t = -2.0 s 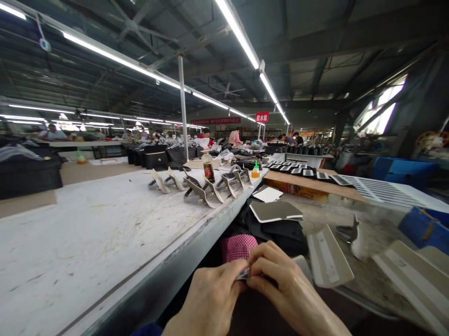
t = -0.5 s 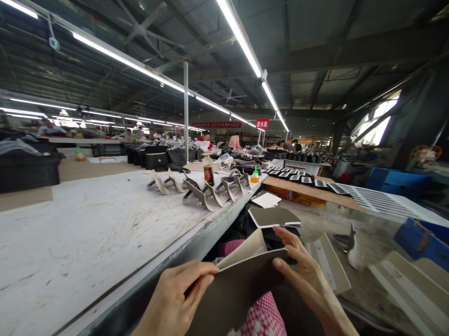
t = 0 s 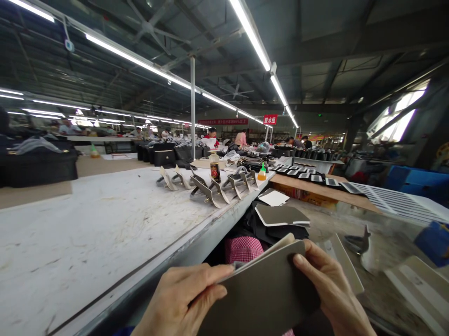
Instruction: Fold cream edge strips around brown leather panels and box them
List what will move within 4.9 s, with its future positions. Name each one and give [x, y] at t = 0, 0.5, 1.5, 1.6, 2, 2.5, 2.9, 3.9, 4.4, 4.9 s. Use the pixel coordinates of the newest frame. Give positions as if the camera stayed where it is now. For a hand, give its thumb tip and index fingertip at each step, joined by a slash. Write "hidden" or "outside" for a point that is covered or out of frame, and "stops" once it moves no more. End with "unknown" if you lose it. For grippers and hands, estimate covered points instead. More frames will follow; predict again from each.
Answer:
brown leather panel with cream backing: [263, 294] [264, 294] [272, 296] [271, 296] [275, 296] [278, 299] [275, 299] [270, 307] [273, 311] [272, 315]
left hand: [225, 283]/[234, 275] [223, 291]/[242, 275] [233, 290]/[250, 278] [235, 290]/[253, 276] [255, 281]/[269, 267] [263, 285]/[271, 273] [252, 292]/[263, 279] unknown
right hand: [292, 252]/[293, 261] [293, 253]/[297, 263] [302, 253]/[309, 265] [302, 254]/[308, 265] [293, 260]/[299, 274] [286, 266]/[295, 282] [291, 274]/[293, 285] [281, 278]/[293, 300] [280, 281]/[293, 300] [270, 290]/[268, 286]

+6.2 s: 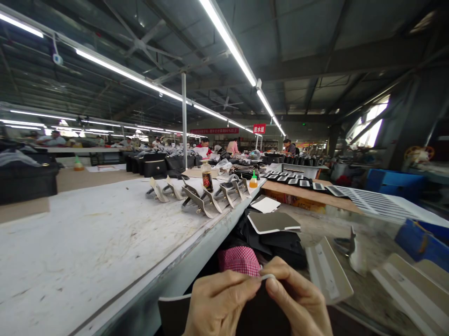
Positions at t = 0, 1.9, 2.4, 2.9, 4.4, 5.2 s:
brown leather panel with cream backing: [254, 310] outside outside hidden hidden hidden
curved cream backing panel: [197, 201] [197, 201] [197, 201] [197, 201] [200, 257] [225, 288]
brown leather panel with white underside: [274, 222] [274, 222] [274, 222] [274, 222] [300, 203] [239, 289]
right hand: [265, 277]/[260, 286] outside outside [345, 271]/[347, 267] [299, 207]/[303, 206] [245, 259]/[236, 248]

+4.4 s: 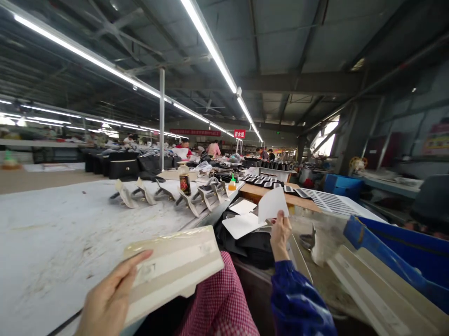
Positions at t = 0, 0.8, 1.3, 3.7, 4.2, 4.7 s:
curved cream backing panel: [172, 268] [194, 300] [221, 271] [213, 272] [209, 272] [207, 283]
brown leather panel with white underside: [272, 205] [210, 301] [210, 323] [194, 319] [190, 322] [191, 335]
left hand: [137, 264]/[145, 254] [204, 296]/[215, 271] [189, 303]/[194, 279] [179, 283]/[170, 310] [172, 284]/[165, 315] [170, 277]/[181, 287]
right hand: [271, 210]/[275, 208] [217, 266]/[208, 256] [235, 295]/[229, 299] unknown

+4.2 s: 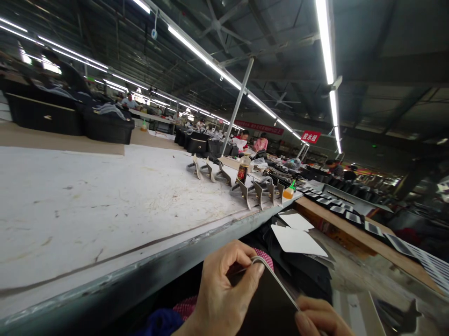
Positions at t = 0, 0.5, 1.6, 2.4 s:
curved cream backing panel: [269, 269] [271, 277] [273, 289] [268, 275]
brown leather panel with white underside: [267, 306] [270, 318] [272, 331] [270, 321]
left hand: [255, 263]/[249, 284] [256, 256]/[261, 270] [260, 269]/[254, 292] [267, 277]/[270, 273]

